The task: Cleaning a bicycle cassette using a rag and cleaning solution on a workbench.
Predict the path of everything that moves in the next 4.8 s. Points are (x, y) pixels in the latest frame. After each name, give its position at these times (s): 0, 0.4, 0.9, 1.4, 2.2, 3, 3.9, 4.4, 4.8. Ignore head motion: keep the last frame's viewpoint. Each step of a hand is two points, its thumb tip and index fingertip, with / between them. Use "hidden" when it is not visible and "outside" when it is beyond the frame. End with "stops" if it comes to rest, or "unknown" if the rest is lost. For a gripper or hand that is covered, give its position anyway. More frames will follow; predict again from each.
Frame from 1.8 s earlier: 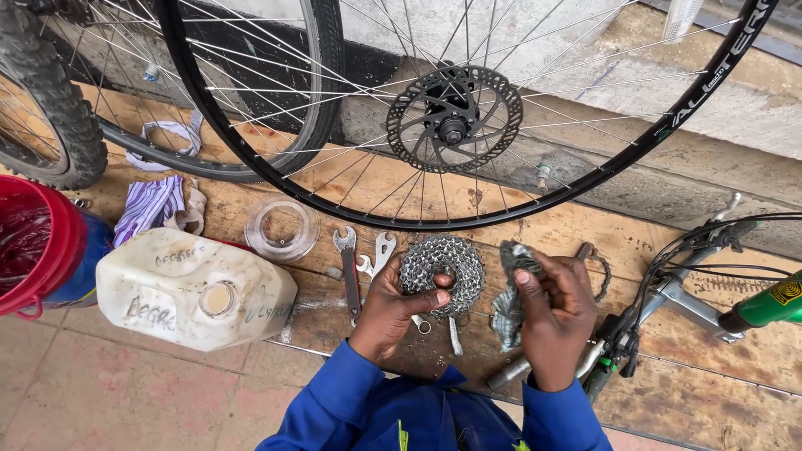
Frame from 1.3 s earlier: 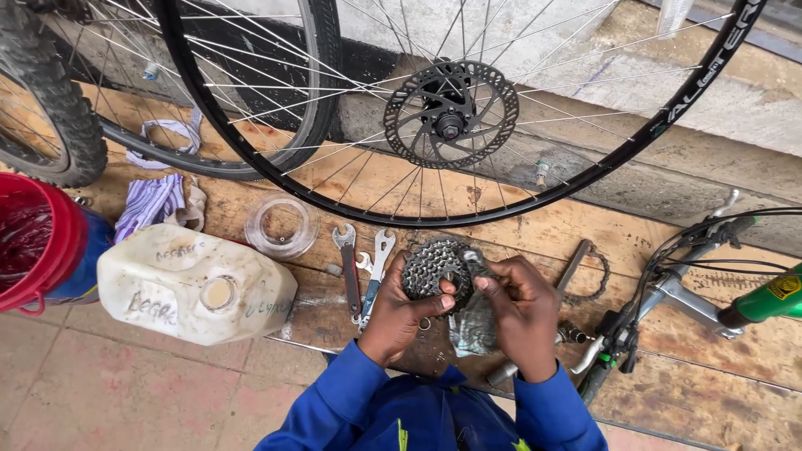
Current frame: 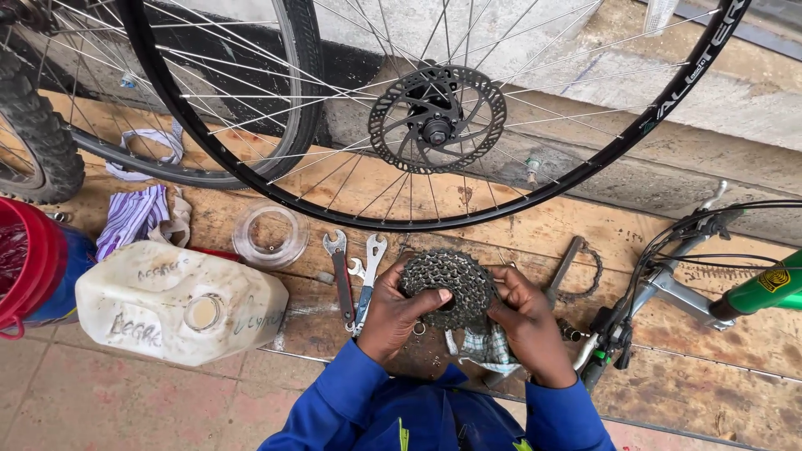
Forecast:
metal bicycle cassette: (446, 288) (429, 280) (416, 263) (441, 306) (417, 278) (395, 245) (430, 259) (435, 259) (440, 262)
greasy grey checked rag: (489, 336) (481, 329) (488, 294) (496, 310) (497, 313) (482, 343) (453, 333) (462, 324) (469, 325)
left hand: (447, 291)/(437, 264) (425, 279)/(413, 248) (409, 262)/(389, 239) (431, 300)/(411, 263) (408, 277)/(385, 245) (390, 244)/(353, 243) (423, 256)/(413, 245) (430, 259)/(421, 249) (436, 264)/(426, 252)
right hand: (488, 305)/(477, 277) (475, 307)/(478, 280) (512, 282)/(516, 285) (498, 283)/(497, 276) (517, 317)/(521, 316) (484, 334)/(478, 336) (440, 326)/(439, 328) (461, 301)/(474, 295) (471, 300)/(491, 283)

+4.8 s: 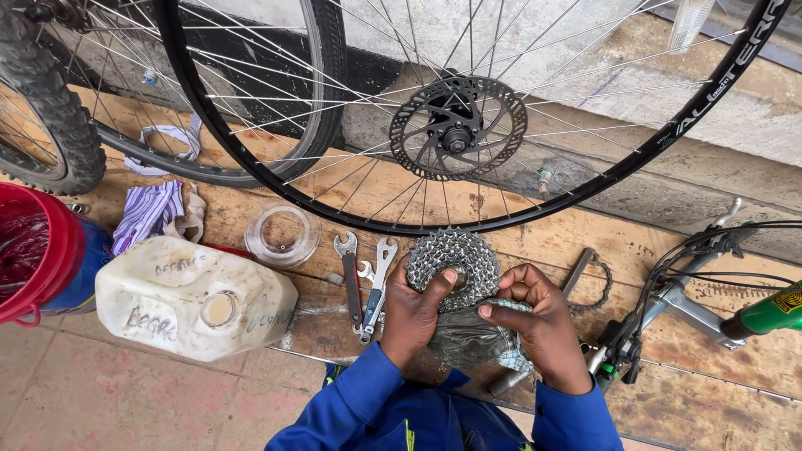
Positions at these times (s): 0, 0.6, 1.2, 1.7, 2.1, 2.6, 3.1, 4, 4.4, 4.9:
metal bicycle cassette: (452, 269) (448, 270) (454, 276) (458, 282) (466, 311) (457, 278) (451, 265) (438, 260) (441, 263) (447, 270)
greasy grey checked rag: (479, 333) (480, 333) (484, 330) (485, 324) (511, 336) (511, 309) (462, 343) (478, 330) stops
left hand: (449, 271)/(439, 258) (446, 269)/(438, 261) (453, 280)/(425, 258) (459, 283)/(428, 255) (477, 308)/(464, 275) (453, 281)/(443, 253) (442, 266)/(420, 250) (431, 267)/(429, 254) (435, 269)/(434, 258) (443, 276)/(440, 259)
right hand: (481, 308)/(502, 293) (479, 304)/(494, 316) (488, 297)/(503, 304) (506, 289)/(515, 295) (505, 292)/(514, 297) (520, 280)/(535, 293) (450, 329)/(448, 329) (475, 301)/(480, 300) (479, 304)/(488, 306) (485, 299)/(497, 302)

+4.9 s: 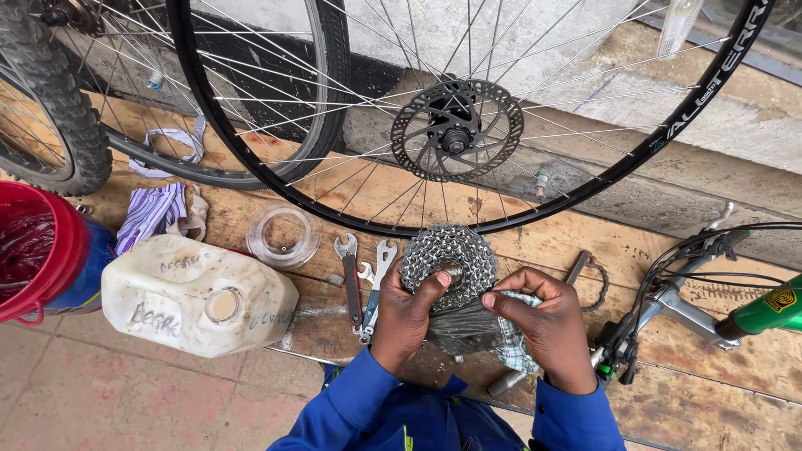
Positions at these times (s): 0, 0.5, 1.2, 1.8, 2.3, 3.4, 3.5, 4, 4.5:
left hand: (444, 274)/(440, 258) (439, 270)/(411, 252) (448, 280)/(443, 265) (450, 278)/(446, 265) (439, 273)/(418, 243) (447, 264)/(448, 266) (448, 264)/(450, 262) (447, 265)/(442, 275) (453, 276)/(450, 277)
right hand: (484, 297)/(497, 300) (474, 307)/(483, 307) (485, 308)/(495, 325) (496, 297)/(502, 310) (474, 323)/(483, 325) (481, 310)/(491, 322) (480, 312)/(489, 320) (484, 302)/(496, 315) (486, 303)/(499, 310)

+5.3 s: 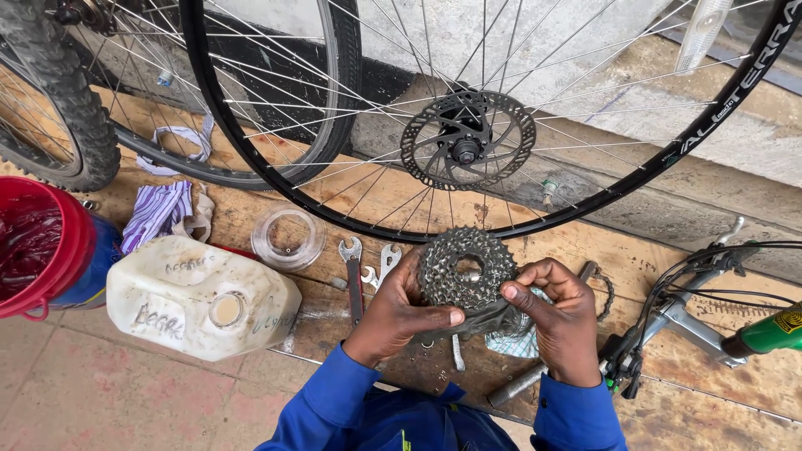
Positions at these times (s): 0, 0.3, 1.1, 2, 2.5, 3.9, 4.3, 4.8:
metal bicycle cassette: (466, 269) (485, 264) (501, 264) (505, 256) (502, 261) (466, 274) stops
greasy grey checked rag: (495, 326) (503, 323) (500, 324) (503, 322) (504, 323) (500, 341) (501, 349) (503, 350)
left hand: (460, 313)/(452, 240) (466, 312)/(458, 243) (456, 295)/(449, 279) (452, 286)/(434, 295) (454, 290)/(432, 311) (485, 303)/(461, 248) (481, 299)/(458, 252) (483, 307)/(460, 252)
right hand: (506, 287)/(519, 286) (521, 288)/(540, 287) (533, 298)/(562, 305) (537, 293)/(568, 303) (535, 298)/(567, 308) (496, 316)/(505, 322) stops

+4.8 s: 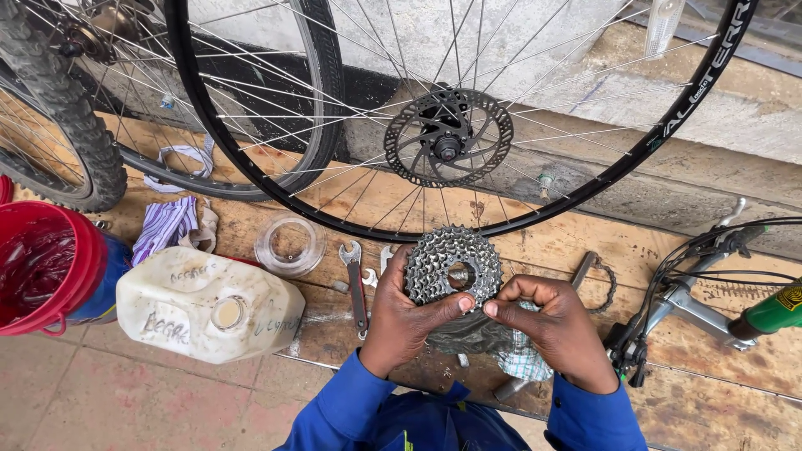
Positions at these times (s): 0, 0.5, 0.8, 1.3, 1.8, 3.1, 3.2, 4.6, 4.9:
metal bicycle cassette: (454, 269) (465, 299) (452, 279) (444, 267) (473, 270) (405, 260) (413, 265) (432, 301) (437, 307)
greasy grey checked rag: (495, 340) (516, 328) (500, 326) (472, 298) (480, 311) (518, 309) (516, 309) (543, 283) (521, 302)
left hand: (468, 297)/(446, 246) (474, 325)/(454, 262) (440, 296)/(422, 250) (438, 267)/(445, 257) (458, 297)/(472, 265) (397, 276)/(369, 256) (405, 281)/(364, 244) (435, 303)/(417, 271) (441, 305)/(422, 275)
right hand: (486, 305)/(495, 318) (513, 283)/(520, 299) (521, 271)/(525, 294) (466, 310)/(475, 276) (483, 298)/(490, 293) (560, 298)/(560, 289) (558, 296)/(560, 287) (559, 286)/(586, 267) (538, 299)/(554, 281)

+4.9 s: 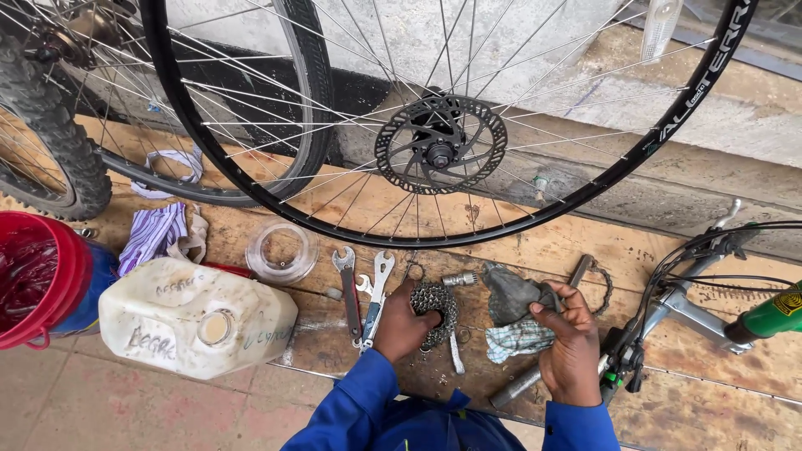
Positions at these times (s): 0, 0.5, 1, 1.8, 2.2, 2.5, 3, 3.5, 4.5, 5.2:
metal bicycle cassette: (432, 314) (447, 312) (453, 297) (452, 307) (449, 307) (451, 308) (420, 308) stops
greasy grey checked rag: (516, 309) (503, 316) (505, 329) (508, 319) (524, 304) (501, 293) (483, 307) (488, 287) stops
small beige cloth scrap: (193, 239) (193, 239) (193, 239) (193, 239) (193, 239) (193, 239) (193, 239) (193, 239) (239, 245) (421, 338)
left hand: (436, 311)/(416, 280) (452, 310)/(437, 284) (442, 290)/(430, 268) (453, 305)/(425, 284) (450, 307)/(431, 288) (438, 307)/(426, 288) (372, 293)/(368, 284) (351, 320)/(352, 314) (350, 306)/(367, 305) (395, 289)/(406, 327)
right hand: (534, 307)/(550, 287) (516, 301)/(525, 280) (507, 304)/(504, 284) (524, 297)/(524, 285) (550, 293)/(552, 279) (513, 301)/(524, 278) (447, 301)/(447, 278) (271, 263)/(261, 254) (256, 247)/(253, 238) (416, 340)/(416, 316)

